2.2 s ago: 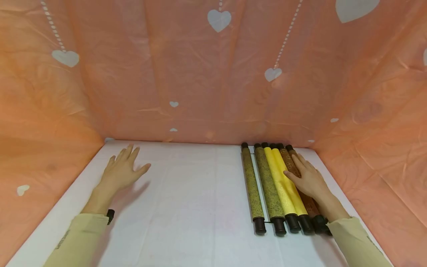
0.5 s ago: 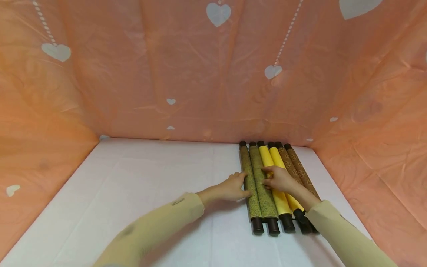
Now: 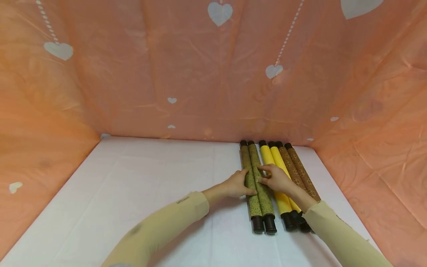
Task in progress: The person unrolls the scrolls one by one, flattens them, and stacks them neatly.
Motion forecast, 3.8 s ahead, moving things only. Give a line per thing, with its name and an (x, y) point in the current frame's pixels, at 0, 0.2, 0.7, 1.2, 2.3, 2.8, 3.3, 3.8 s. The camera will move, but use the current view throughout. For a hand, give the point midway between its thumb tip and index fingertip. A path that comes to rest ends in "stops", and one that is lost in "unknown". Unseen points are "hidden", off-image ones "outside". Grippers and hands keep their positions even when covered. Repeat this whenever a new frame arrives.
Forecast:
green patterned scroll: (256, 182) (253, 182) (231, 182) (201, 184) (189, 185) stops
left hand: (250, 180) (248, 180) (226, 179) (195, 183) (183, 185) stops
right hand: (256, 174) (254, 174) (235, 173) (203, 176) (189, 180) (189, 179) (196, 181) (201, 182)

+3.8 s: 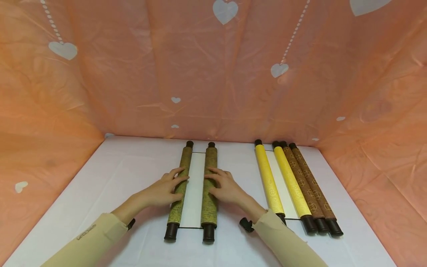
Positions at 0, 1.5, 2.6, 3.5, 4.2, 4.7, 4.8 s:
left hand: (183, 186) (169, 182) (158, 183) (147, 185) (140, 187) (137, 185) (137, 185)
right hand: (205, 182) (222, 181) (239, 179) (251, 182) (255, 185) stops

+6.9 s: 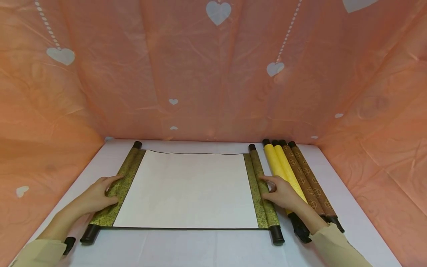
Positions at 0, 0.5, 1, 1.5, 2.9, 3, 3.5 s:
green patterned scroll: (191, 188) (191, 188) (193, 183) (195, 179) stops
left hand: (118, 188) (118, 187) (122, 179) (126, 176) (140, 168) (146, 164) (196, 151)
right hand: (258, 186) (255, 189) (257, 182) (258, 180) (269, 175) (275, 172) (297, 168)

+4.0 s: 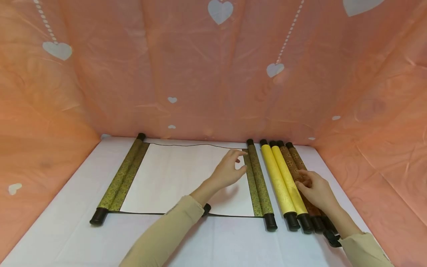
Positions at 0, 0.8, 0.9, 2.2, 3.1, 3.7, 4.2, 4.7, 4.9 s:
yellow scroll: (282, 179) (282, 179) (282, 179) (281, 180) (280, 156) (232, 157) (214, 167) stops
left hand: (244, 160) (273, 181) (275, 183) (280, 184) (275, 166) (222, 170) (207, 160) (204, 157) (202, 156)
right hand: (294, 177) (289, 182) (288, 183) (284, 186) (285, 166) (235, 163) (217, 171) (222, 169) (225, 167)

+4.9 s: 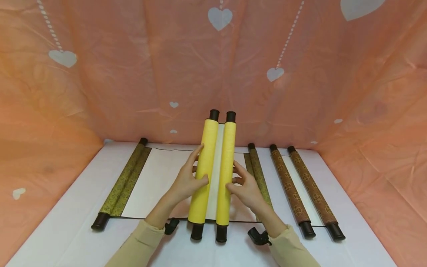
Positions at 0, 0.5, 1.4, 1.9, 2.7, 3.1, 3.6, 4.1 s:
left hand: (203, 160) (206, 163) (202, 163) (201, 163) (197, 161) (194, 160) (195, 160) (188, 157)
right hand: (226, 171) (227, 168) (232, 165) (233, 166) (241, 161) (244, 163) (243, 161) (250, 159)

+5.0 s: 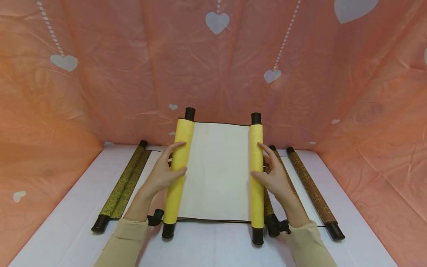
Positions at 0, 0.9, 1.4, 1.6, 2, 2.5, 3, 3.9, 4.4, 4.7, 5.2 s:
yellow scroll: (218, 171) (218, 173) (216, 174) (215, 173) (213, 176) (211, 177) (209, 178) (209, 179) (210, 181) stops
left hand: (183, 156) (177, 156) (167, 154) (163, 155) (163, 158) (155, 156) (144, 156) (138, 158) (138, 159) (133, 159) (126, 160)
right hand: (253, 157) (258, 158) (265, 159) (267, 159) (261, 159) (266, 159) (272, 160) (275, 161) (277, 160) (277, 162) (287, 162)

